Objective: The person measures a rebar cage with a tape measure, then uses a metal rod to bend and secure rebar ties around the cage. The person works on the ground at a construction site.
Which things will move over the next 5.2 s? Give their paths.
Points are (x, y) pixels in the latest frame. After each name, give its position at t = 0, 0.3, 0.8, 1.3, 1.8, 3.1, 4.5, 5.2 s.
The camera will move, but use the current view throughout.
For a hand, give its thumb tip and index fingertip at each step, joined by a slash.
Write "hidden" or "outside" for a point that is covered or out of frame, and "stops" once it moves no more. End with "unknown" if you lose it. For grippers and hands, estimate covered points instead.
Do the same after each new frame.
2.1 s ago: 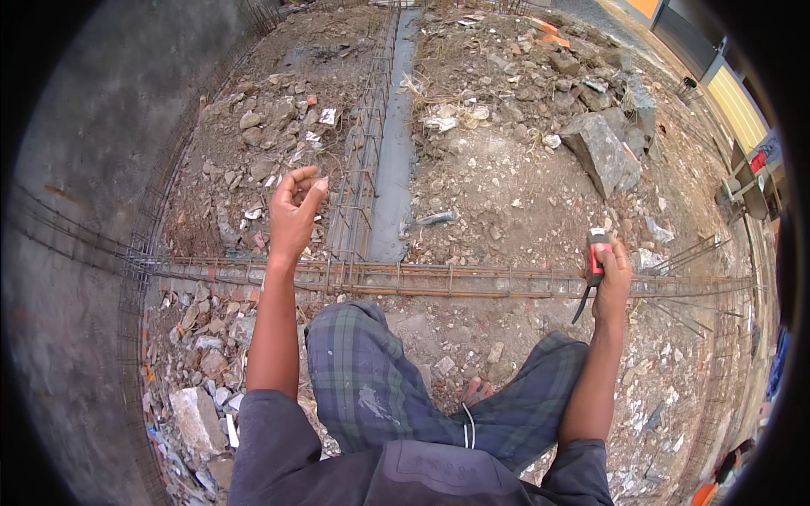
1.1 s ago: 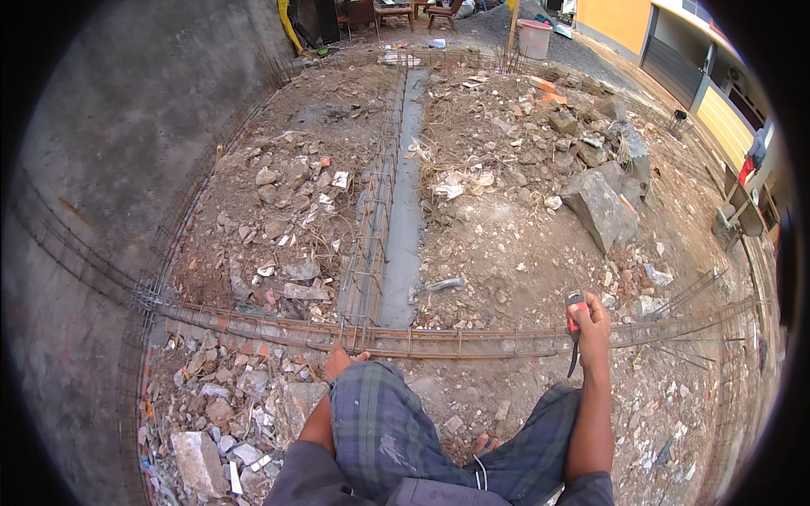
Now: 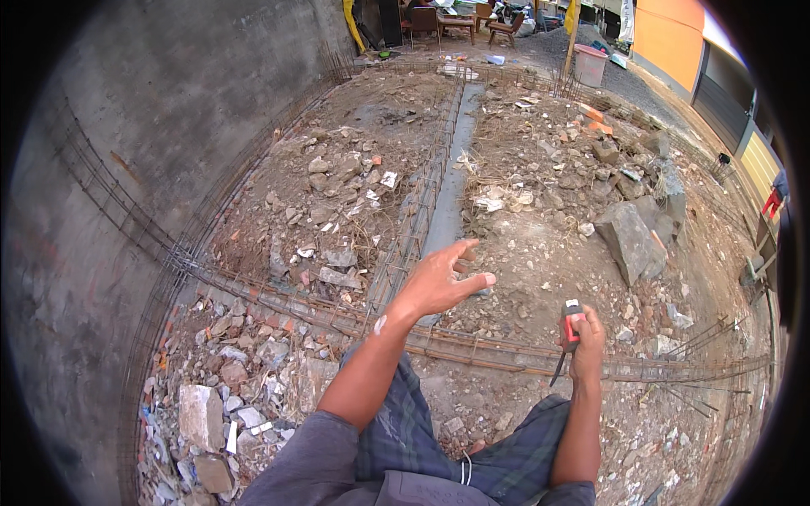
red and black tape measure: (572, 324) (562, 329) (551, 326) (531, 321) (512, 325) hidden (483, 333) (480, 364)
left hand: (487, 280)/(467, 244) (509, 336)/(501, 306) (534, 316)/(537, 313) (519, 307)/(526, 315) (516, 310)/(528, 314) (531, 304)/(541, 317) (496, 319)/(491, 328) (494, 345)/(489, 362)
right hand: (573, 315)/(569, 307) (588, 308)/(562, 310) (548, 319)/(548, 308) (513, 327)/(528, 299) (497, 350)/(531, 308) (412, 275)/(431, 251) (505, 437)/(504, 438) (529, 448)/(524, 453)

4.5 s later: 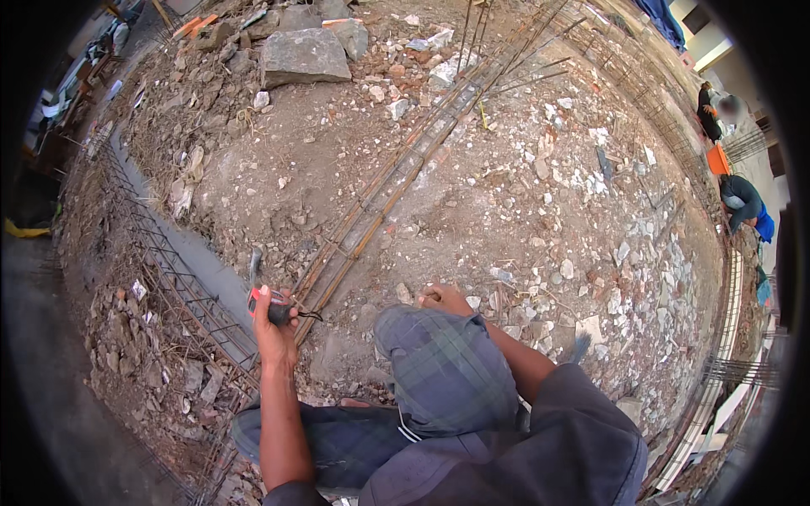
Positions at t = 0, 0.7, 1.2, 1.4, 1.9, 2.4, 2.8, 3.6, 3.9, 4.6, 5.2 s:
red and black tape measure: (272, 306) (304, 324) (284, 455) (295, 385) (648, 79) (641, 58) (656, 55) (660, 154) (651, 178) (655, 169) (675, 106)
silver-handled rebar bending tool: hidden (659, 191) (659, 191) (659, 191) (659, 191) (659, 191) (659, 191) (659, 191) (659, 191) (670, 217) (696, 193)
rusty brown metal pipe: (664, 215) (664, 215) (664, 215) (664, 215) (664, 215) (664, 215) (664, 215) (664, 215) (664, 215) (663, 217) (680, 192)
left hand: (260, 288)/(273, 291) (287, 302)/(309, 310) (263, 373)/(322, 442) (283, 288)/(332, 371) (651, 75)/(646, 87) (648, 64)/(646, 68) (661, 58)/(658, 60) (663, 157)/(655, 161) (654, 182)/(648, 184) (659, 173)/(653, 177) (682, 113)/(676, 113)
right hand: (422, 297)/(425, 295) (442, 293)/(448, 294) (609, 387)/(598, 405) (621, 341)/(615, 359) (696, 172)/(688, 181) (672, 266)/(665, 268) (702, 179)/(695, 194) (643, 203)/(641, 209) (642, 201)/(645, 210) (654, 224)/(653, 233) (688, 219)/(684, 225)

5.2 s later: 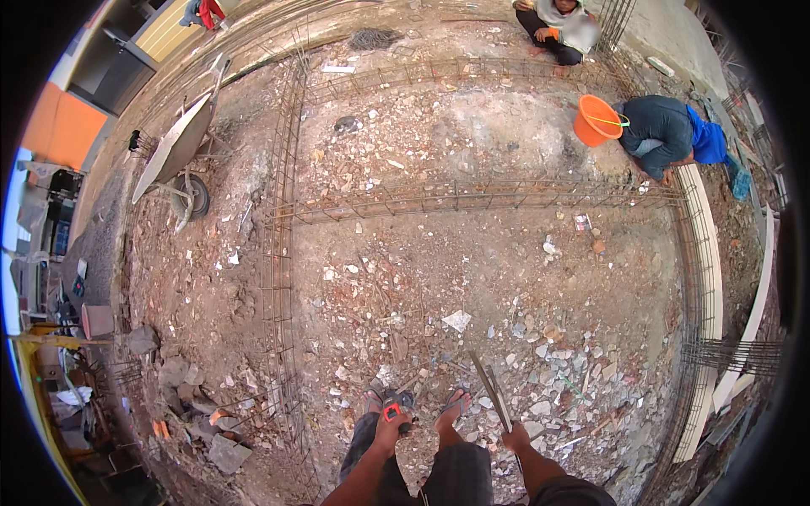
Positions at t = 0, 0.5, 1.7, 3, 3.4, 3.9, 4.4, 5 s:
red and black tape measure: (395, 414) (312, 341) (300, 168) outside outside outside (333, 2) (345, 32)
silver-handled rebar bending tool: (504, 411) (460, 347) (445, 114) outside outside outside (276, 18) (256, 79)
rusty brown metal pipe: (494, 400) (453, 340) (446, 129) outside outside outside (279, 26) (258, 87)
left hand: (407, 418)/(403, 414) (326, 336)/(328, 340) (305, 158)/(304, 180) (302, 1)/(309, 4) outside outside/(316, 2) (330, 3)/(339, 5) (343, 33)/(351, 32)
right hand: (501, 433)/(511, 423) (472, 386)/(489, 382) (450, 138)/(456, 142) outside outside outside (277, 12)/(275, 16) (262, 68)/(257, 70)

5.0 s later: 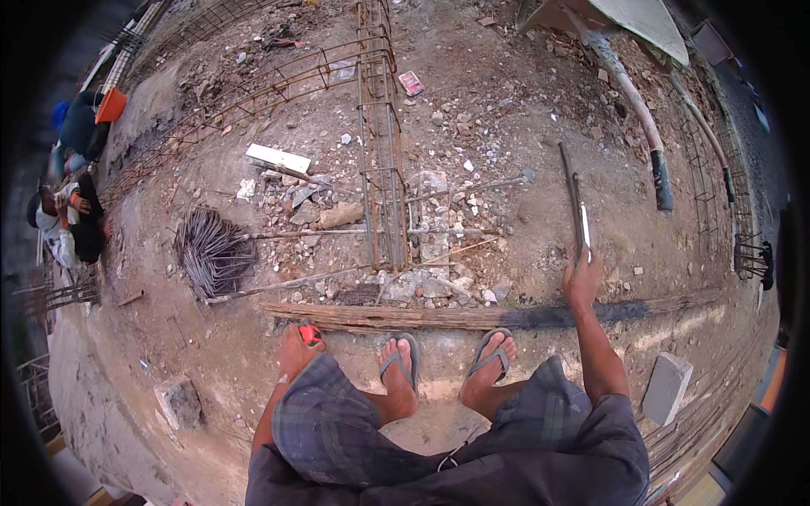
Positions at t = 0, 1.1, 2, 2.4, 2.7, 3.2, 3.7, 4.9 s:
red and black tape measure: (309, 335) (310, 354) stops
silver-handled rebar bending tool: (585, 230) (636, 206) stops
rusty brown metal pipe: (573, 213) (640, 226) stops
long partly blackened wooden plank: (519, 318) (519, 318) (585, 310) (579, 316) (584, 308) (586, 285) (560, 301) (631, 286)
left hand: (322, 345)/(299, 333) (349, 345)/(333, 318) (344, 336)/(331, 301) (344, 336)/(331, 304) (378, 329)/(365, 296) (407, 315)/(398, 282) (409, 336)/(403, 305) (417, 316)/(416, 302)
right hand: (576, 260)/(587, 243) (416, 248)/(419, 249) (459, 325)/(462, 290) (474, 332)/(475, 311) (516, 321)/(512, 303) (544, 291)/(543, 269) (488, 329)/(482, 287) (534, 314)/(536, 278)

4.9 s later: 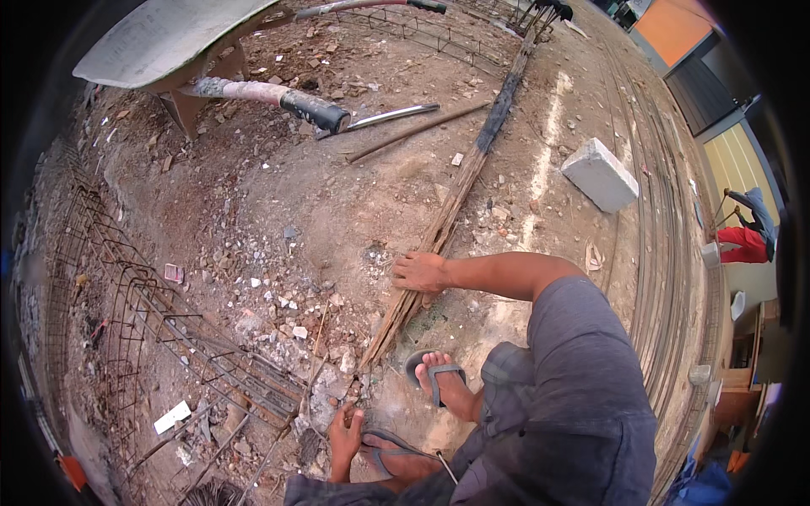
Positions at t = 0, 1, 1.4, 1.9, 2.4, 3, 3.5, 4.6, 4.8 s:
silver-handled rebar bending tool: (382, 118) (382, 118) (382, 118) (382, 118) (382, 118) (382, 118) (382, 118) (369, 136) (351, 198)
long partly blackened wooden plank: (466, 180) (455, 205) (445, 207) stops
cement-crusted steel rebar: (310, 379) (310, 379) (310, 379) (253, 379) (248, 391) (216, 402) (248, 403) stops
left hand: (358, 413)/(349, 403) (359, 432)/(348, 423) (321, 441)/(319, 434) outside/(186, 476) outside/(187, 455) outside/(191, 471) (301, 452)/(301, 449) (215, 384)/(246, 386) (216, 385)/(249, 389)
right hand: (430, 302)/(394, 282) (443, 297)/(415, 279) (375, 340)/(357, 307) (248, 343)/(245, 346) (225, 419)/(231, 417) (194, 423)/(205, 406) (345, 177)/(351, 180) (380, 138)/(379, 128) (375, 202)/(384, 196)

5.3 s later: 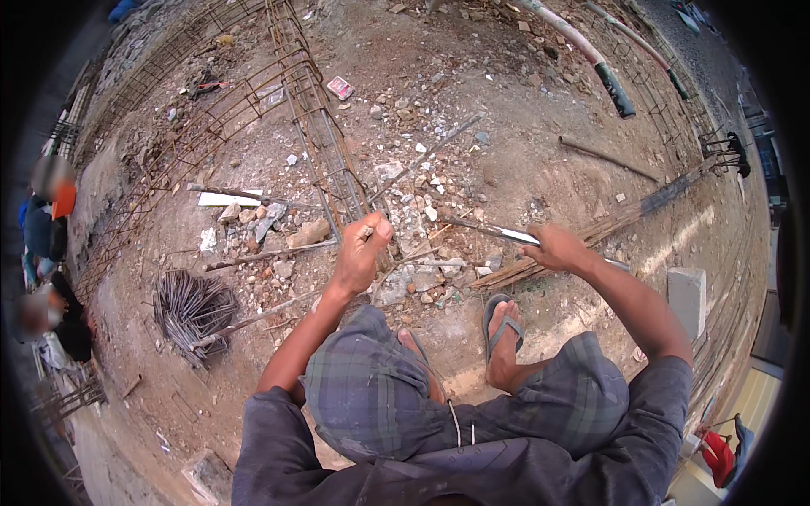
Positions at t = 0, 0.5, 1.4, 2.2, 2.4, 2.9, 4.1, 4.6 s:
silver-handled rebar bending tool: (525, 238) (461, 227) (464, 221) (449, 216) (449, 217) (450, 206) (461, 244) (467, 258)
cement-crusted steel rebar: (372, 231) (359, 234) (363, 244) (365, 216) (361, 230) (378, 245) (446, 274) (424, 277)
left hand: (384, 224)/(376, 244) (385, 220)/(366, 239) (375, 218)/(370, 240) (384, 201)/(374, 227) (379, 212)/(371, 236) (399, 231)/(377, 250) (475, 266)/(460, 264) (465, 257)/(444, 278)
right hand: (522, 252)/(534, 241) (450, 239)/(461, 231) (464, 226)/(459, 220) (458, 221)/(446, 214) (454, 222)/(447, 217) (452, 213)/(478, 210) (480, 254)/(499, 259) (477, 266)/(496, 260)

